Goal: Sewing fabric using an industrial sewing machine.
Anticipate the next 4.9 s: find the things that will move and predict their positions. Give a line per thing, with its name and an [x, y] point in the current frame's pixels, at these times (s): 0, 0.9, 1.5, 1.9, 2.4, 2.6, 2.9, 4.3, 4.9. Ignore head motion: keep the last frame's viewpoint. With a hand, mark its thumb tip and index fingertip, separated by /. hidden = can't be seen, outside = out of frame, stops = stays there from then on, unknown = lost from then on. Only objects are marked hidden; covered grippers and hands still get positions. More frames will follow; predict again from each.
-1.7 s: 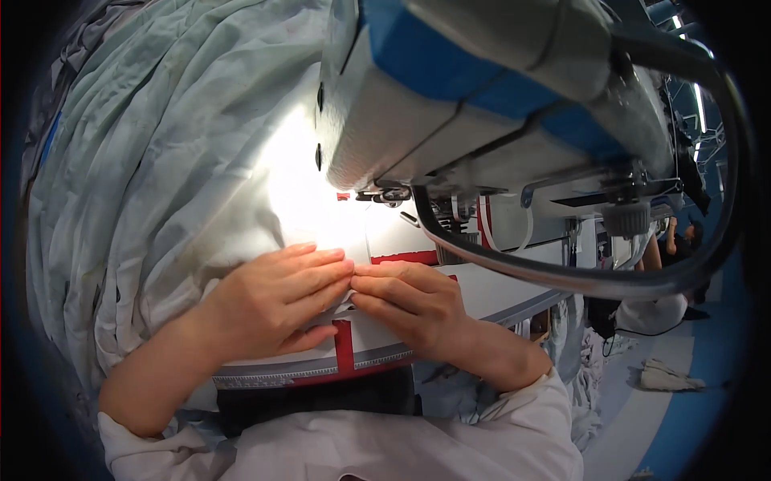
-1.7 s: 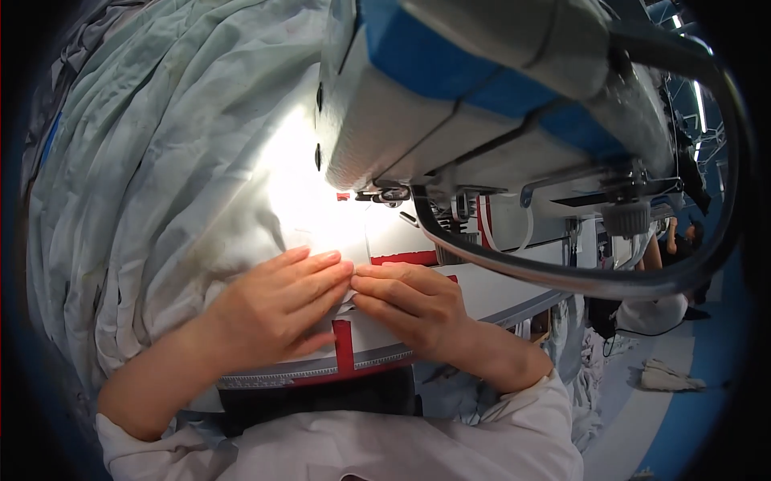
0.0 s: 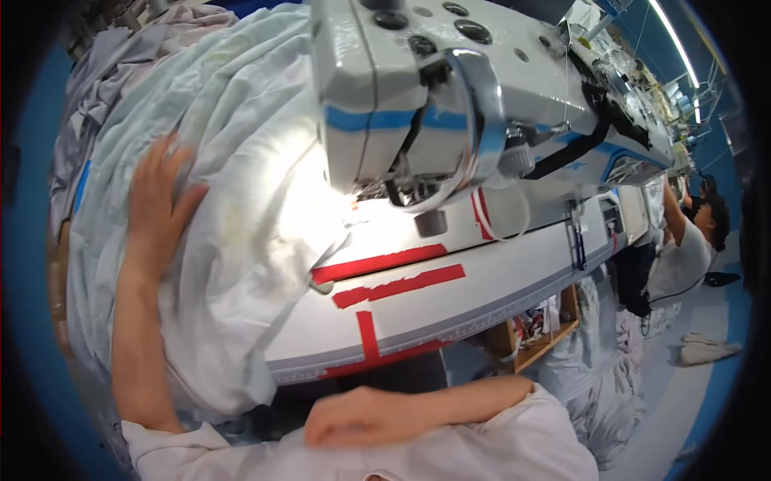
pale green floral fabric sheet: [235, 265] [279, 301] [295, 289] [313, 273] [307, 295] [317, 292] [307, 348] [310, 296] [286, 314]
thin white fabric strip: [512, 231] [512, 231] [497, 222] hidden hidden hidden hidden hidden hidden
left hand: [197, 191]/[192, 168] [166, 265]/[156, 218] [364, 327]/[381, 276] [404, 334]/[400, 299] [324, 228]/[339, 217] [322, 238]/[343, 221] [317, 239]/[347, 217] [281, 310]/[287, 263] [346, 404]/[336, 404]
right hand: [338, 446]/[312, 437] [349, 414]/[345, 407] [502, 237]/[510, 229] [411, 317]/[412, 306] [394, 223]/[397, 219] [394, 257]/[395, 249] [401, 261]/[390, 234] [410, 387]/[405, 365] [360, 448]/[354, 444]

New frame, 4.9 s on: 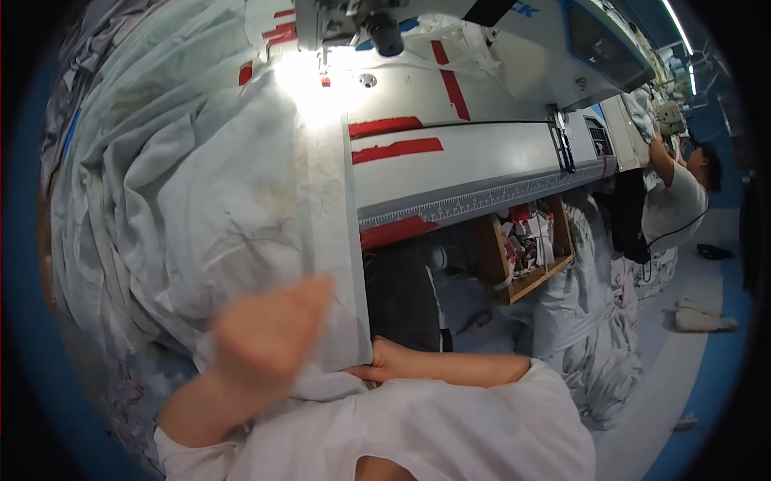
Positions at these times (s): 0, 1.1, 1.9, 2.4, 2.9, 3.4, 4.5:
pale green floral fabric sheet: [259, 222] [280, 170] [278, 111] [272, 156] [231, 206] [239, 237] [256, 219]
left hand: [313, 298]/[300, 293] [269, 59]/[263, 46] [276, 2]/[263, 4] [201, 227]/[154, 166] [152, 107]/[144, 93] [108, 183]/[96, 165] [376, 335]/[365, 333]
right hand: [342, 375]/[336, 372] [366, 286]/[357, 283] [357, 183]/[350, 179] [371, 166]/[367, 154] [230, 353]/[220, 310] [340, 391]/[324, 371] [385, 312]/[371, 288]

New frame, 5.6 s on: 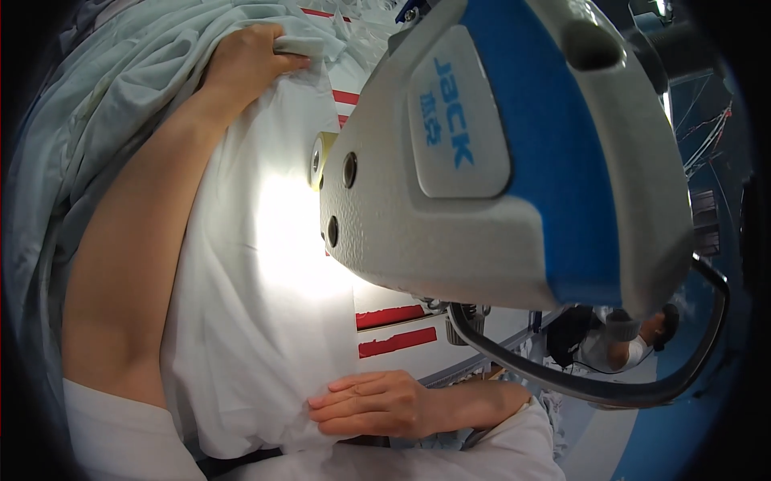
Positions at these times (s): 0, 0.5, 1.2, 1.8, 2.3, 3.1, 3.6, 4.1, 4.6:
pale green floral fabric sheet: [259, 271] [260, 242] [199, 322] hidden outside [101, 352] [105, 390] hidden [113, 385]
left hand: [303, 60]/[283, 51] [302, 26]/[282, 18] [144, 352]/[103, 305] [151, 411]/[122, 413] unknown
right hand: [342, 428]/[325, 423] [341, 391]/[321, 389] [380, 356]/[345, 303] unknown

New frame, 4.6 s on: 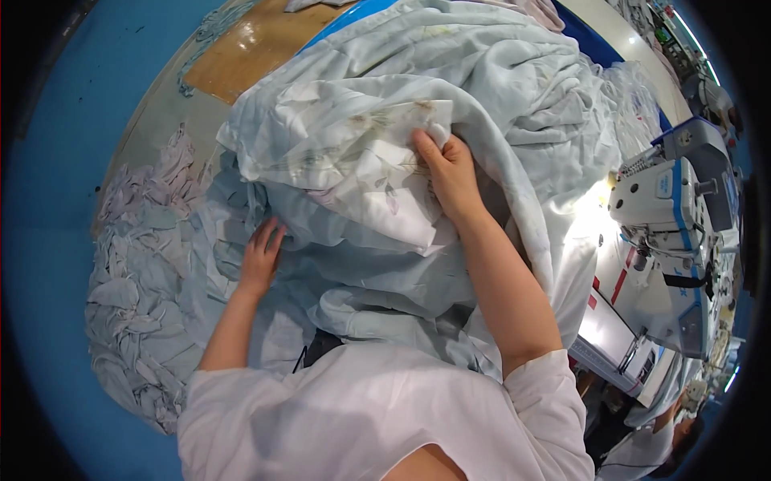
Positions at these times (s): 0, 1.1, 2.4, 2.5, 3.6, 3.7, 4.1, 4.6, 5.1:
pale green floral fabric sheet: [367, 192] [426, 187] [479, 205] [479, 207] [462, 301] [448, 296] [442, 293] [445, 276] [453, 295]
left hand: [275, 246]/[278, 223] [411, 243]/[408, 207] [456, 259]/[454, 228] [456, 266]/[460, 233] [71, 228]/[83, 200] [81, 249]/[92, 222] [273, 389]/[280, 373] [423, 363]/[422, 367] [429, 372]/[428, 372]
right hand: [415, 136]/[409, 146] [451, 189]/[423, 190] [449, 272]/[453, 259] [449, 273]/[452, 260] [536, 354]/[528, 350] [509, 344]/[502, 330] [331, 400]/[329, 383] [352, 398]/[349, 393] [474, 353]/[472, 349]

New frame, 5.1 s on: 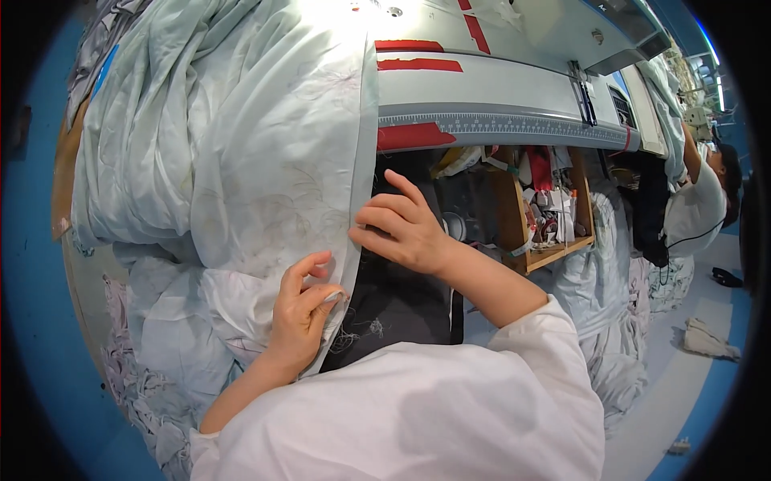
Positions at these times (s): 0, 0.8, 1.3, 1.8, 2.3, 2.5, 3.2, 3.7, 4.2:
pale green floral fabric sheet: [277, 198] [294, 114] [291, 59] [290, 41] [269, 55] [252, 84] [281, 154] [301, 70] [292, 34]
left hand: [335, 295]/[341, 295] [185, 47]/[189, 51] outside outside outside [52, 122]/[62, 110] [61, 332]/[57, 308] [232, 1]/[228, 3] outside
right hand: [371, 235]/[354, 233] [377, 245]/[382, 242] [381, 174]/[385, 173] [377, 96]/[369, 89] [379, 88]/[376, 80] [371, 98]/[370, 87] [397, 269]/[393, 263] [389, 241]/[388, 234] [396, 166]/[399, 159]

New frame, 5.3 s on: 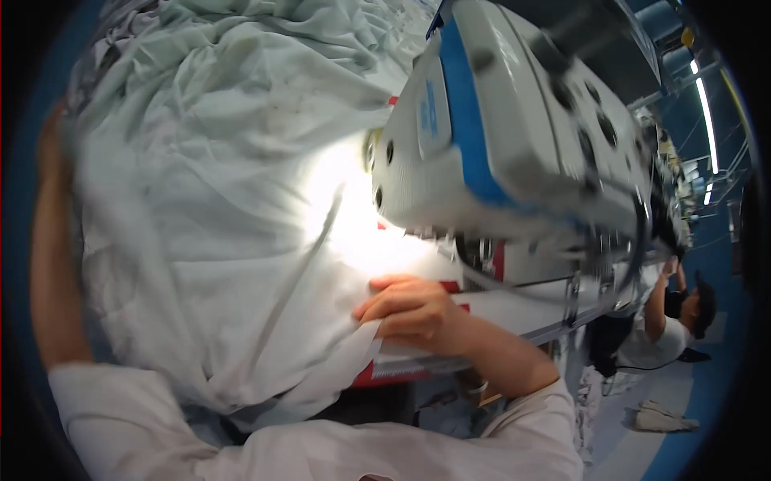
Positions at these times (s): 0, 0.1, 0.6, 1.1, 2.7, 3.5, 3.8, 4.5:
pale green floral fabric sheet: [235, 228] [231, 243] [224, 407] [310, 277] [279, 202] [177, 406] [264, 317] [299, 230]
left hand: [98, 86]/[110, 71] [48, 170]/[59, 146] [70, 414]/[61, 373] [227, 141]/[226, 129] [157, 63]/[166, 31] unknown
right hand: [376, 339]/[377, 332] [381, 342]/[383, 335] [334, 458]/[328, 455] [362, 431]/[362, 427] [388, 310]/[385, 304] [230, 416]/[217, 414] [352, 434]/[343, 431] [360, 409]/[360, 404]

